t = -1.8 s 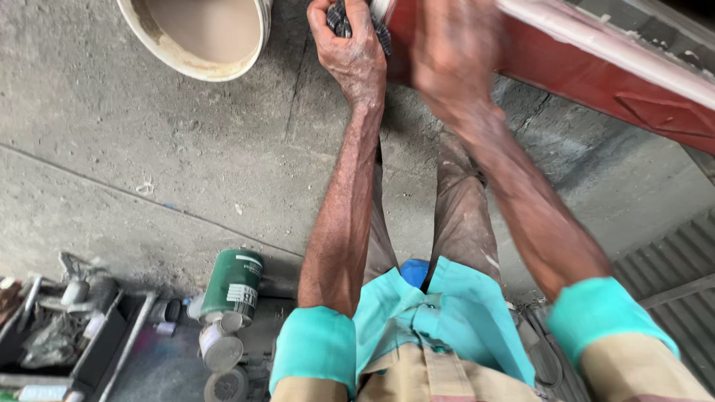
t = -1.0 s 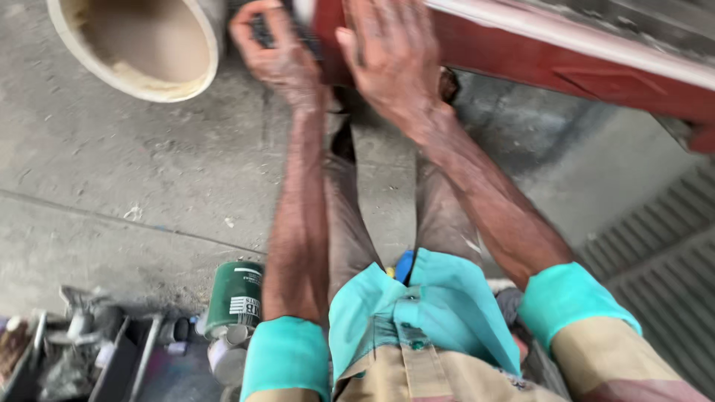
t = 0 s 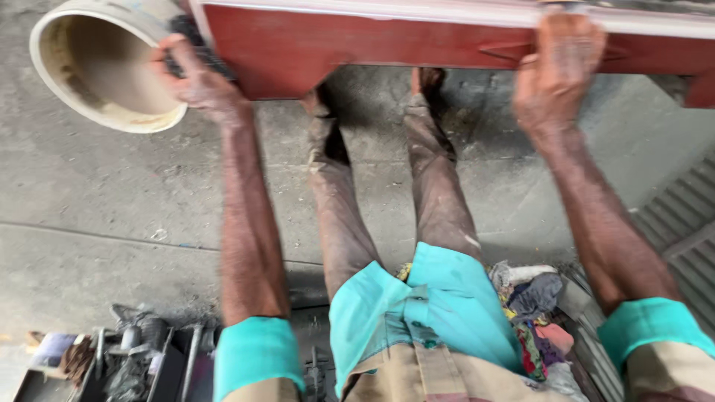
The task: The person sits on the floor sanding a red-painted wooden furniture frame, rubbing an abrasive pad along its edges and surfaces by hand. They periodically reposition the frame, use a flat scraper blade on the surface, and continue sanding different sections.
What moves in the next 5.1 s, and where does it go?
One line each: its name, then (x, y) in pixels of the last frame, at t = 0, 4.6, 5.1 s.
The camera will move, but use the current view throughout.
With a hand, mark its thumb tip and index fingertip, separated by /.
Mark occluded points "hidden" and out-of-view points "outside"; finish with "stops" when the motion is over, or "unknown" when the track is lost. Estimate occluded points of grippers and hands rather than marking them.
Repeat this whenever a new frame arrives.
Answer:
dark checkered rag: (192, 47) hidden (122, 66)
dark gray sanding pad: (561, 9) (616, 64) (525, 57)
right hand: (517, 57)/(529, 14) (624, 84)/(638, 60) (629, 70)/(652, 31)

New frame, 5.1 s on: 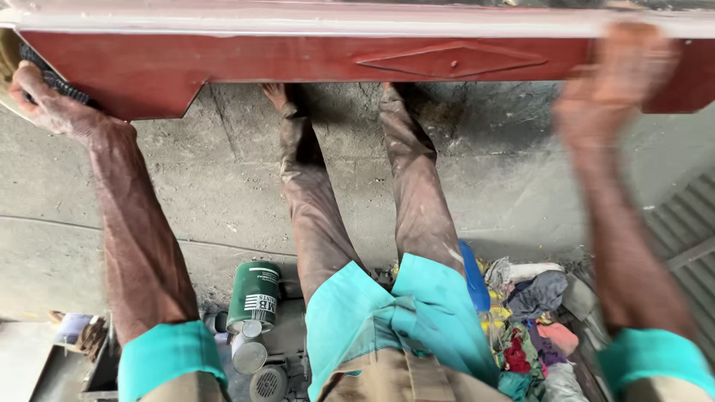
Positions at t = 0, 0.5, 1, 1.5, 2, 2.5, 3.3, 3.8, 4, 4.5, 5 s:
dark checkered rag: (51, 78) (71, 73) (140, 60) (142, 59) (153, 61) (158, 63) (124, 57) (62, 68) (36, 72) (158, 47) (111, 138)
dark gray sanding pad: (463, 57) (337, 53) (197, 49) (178, 49) (186, 47) (185, 52) (274, 47) (600, 68) (511, 56) (228, 16) (121, 98)
left hand: (12, 61)/(20, 66) (40, 64)/(43, 60) (135, 40)/(126, 37) (133, 40)/(136, 44) (134, 41)/(146, 46) (138, 42)/(144, 47) (101, 51)/(107, 51) unknown
right hand: (589, 69)/(610, 23) (567, 64)/(598, 14) (205, 67)/(182, 16) (181, 55)/(167, 4) (170, 50)/outside (173, 53)/(165, 13) (302, 81)/(279, 23) (608, 75)/(627, 43) unknown

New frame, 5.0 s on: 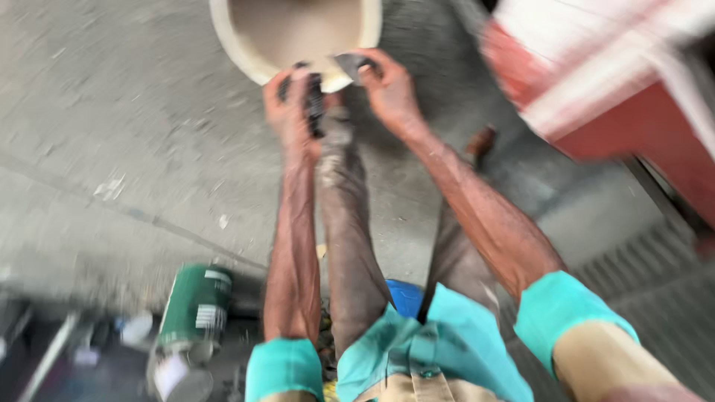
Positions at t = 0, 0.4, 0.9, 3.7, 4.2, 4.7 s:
dark checkered rag: (307, 98) (300, 25) (348, 93) hidden hidden hidden
dark gray sanding pad: (355, 67) (319, 10) hidden hidden hidden (498, 218)
left hand: (305, 67)/(297, 64) outside (373, 90)/(361, 67) unknown
right hand: (359, 63)/(350, 47) outside (350, 95)/(334, 78) (502, 212)/(485, 200) (504, 210)/(494, 201) (508, 218)/(504, 207)

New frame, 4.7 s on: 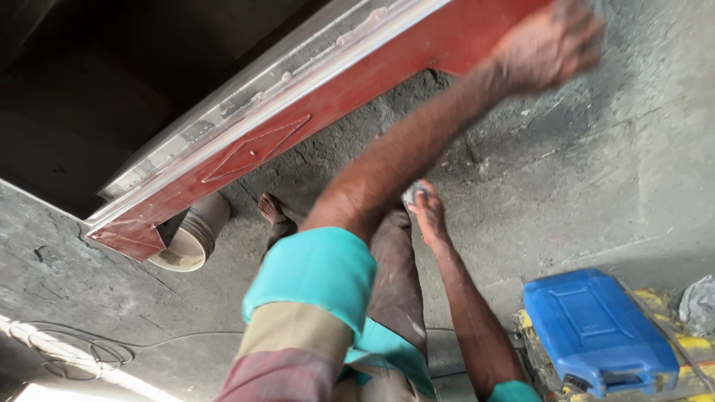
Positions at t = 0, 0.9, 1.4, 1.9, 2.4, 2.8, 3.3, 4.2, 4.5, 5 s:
dark checkered rag: hidden (412, 213) (418, 217) (432, 222) (400, 230) (329, 257) (255, 280) (165, 205) hidden hidden
dark gray sanding pad: (413, 194) (504, 32) (491, 39) (559, 37) (286, 130) (194, 218) (182, 220) (378, 205) (415, 204) (555, 226)
right hand: (419, 187)/(419, 176) (479, 64)/outside (487, 53)/outside (531, 64)/(568, 11) (293, 181)/(278, 139) (205, 228)/(177, 205) (198, 227)/(170, 200) (377, 218)/(381, 189) (422, 218)/(430, 196) (562, 233)/(566, 222)

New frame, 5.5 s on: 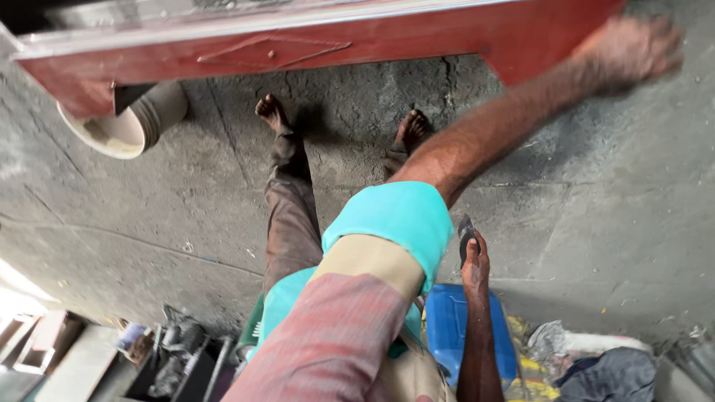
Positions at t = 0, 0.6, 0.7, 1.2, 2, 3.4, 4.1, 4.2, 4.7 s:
dark checkered rag: hidden (352, 199) (326, 202) (216, 221) (180, 193) (106, 153) (126, 150) (123, 148) (107, 136)
dark gray sanding pad: (467, 239) (433, 177) (385, 172) (193, 194) (155, 180) (98, 199) (100, 149) (109, 155) (102, 138)
left hand: (665, 59)/(714, 40) (364, 175)/(370, 179) (329, 185)/(337, 187) (200, 200)/(222, 199) (152, 188)/(168, 174) (92, 207)/(112, 188) (87, 163)/(129, 151) (93, 169)/(133, 158) (95, 147)/(133, 140)
right hand: (472, 241)/(475, 231) (436, 184)/(434, 170) (390, 176)/(390, 162) (181, 188)/(181, 175) (164, 168)/(171, 161) (87, 134)/(100, 141) (106, 148)/(119, 139) (108, 149)/(120, 140) (90, 133)/(106, 139)

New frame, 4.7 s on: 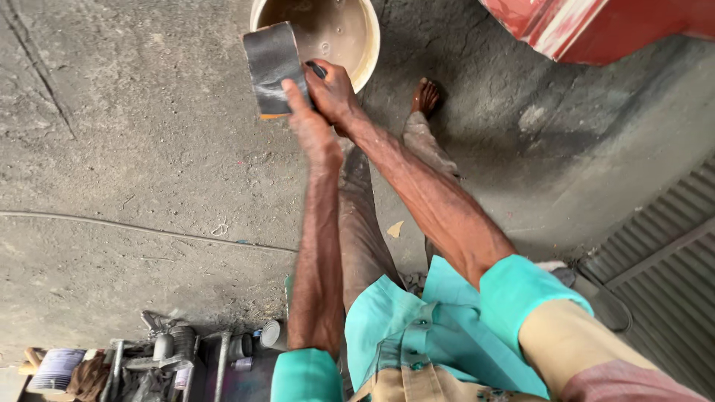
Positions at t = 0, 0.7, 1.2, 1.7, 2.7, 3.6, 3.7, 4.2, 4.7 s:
dark checkered rag: (316, 71) (318, 111) (520, 101) outside (591, 154) (551, 148) (548, 148) (558, 144) (568, 139)
dark gray sanding pad: (275, 70) (239, 112) (269, 175) (352, 259) (582, 106) outside outside outside outside
left hand: (286, 86)/(308, 80) (252, 120)/(254, 116) (279, 182)/(281, 172) (360, 259)/(358, 255) (600, 127)/(576, 109) (571, 149)/(562, 144) (571, 150)/(562, 145) (580, 146)/(572, 138) (590, 139)/(560, 112)
right hand: (296, 62)/(295, 75) (292, 81)/(308, 77) (535, 106)/(522, 71) (529, 10)/outside (640, 93)/(595, 70) (595, 32)/outside (597, 31)/outside (588, 26)/outside (585, 28)/outside

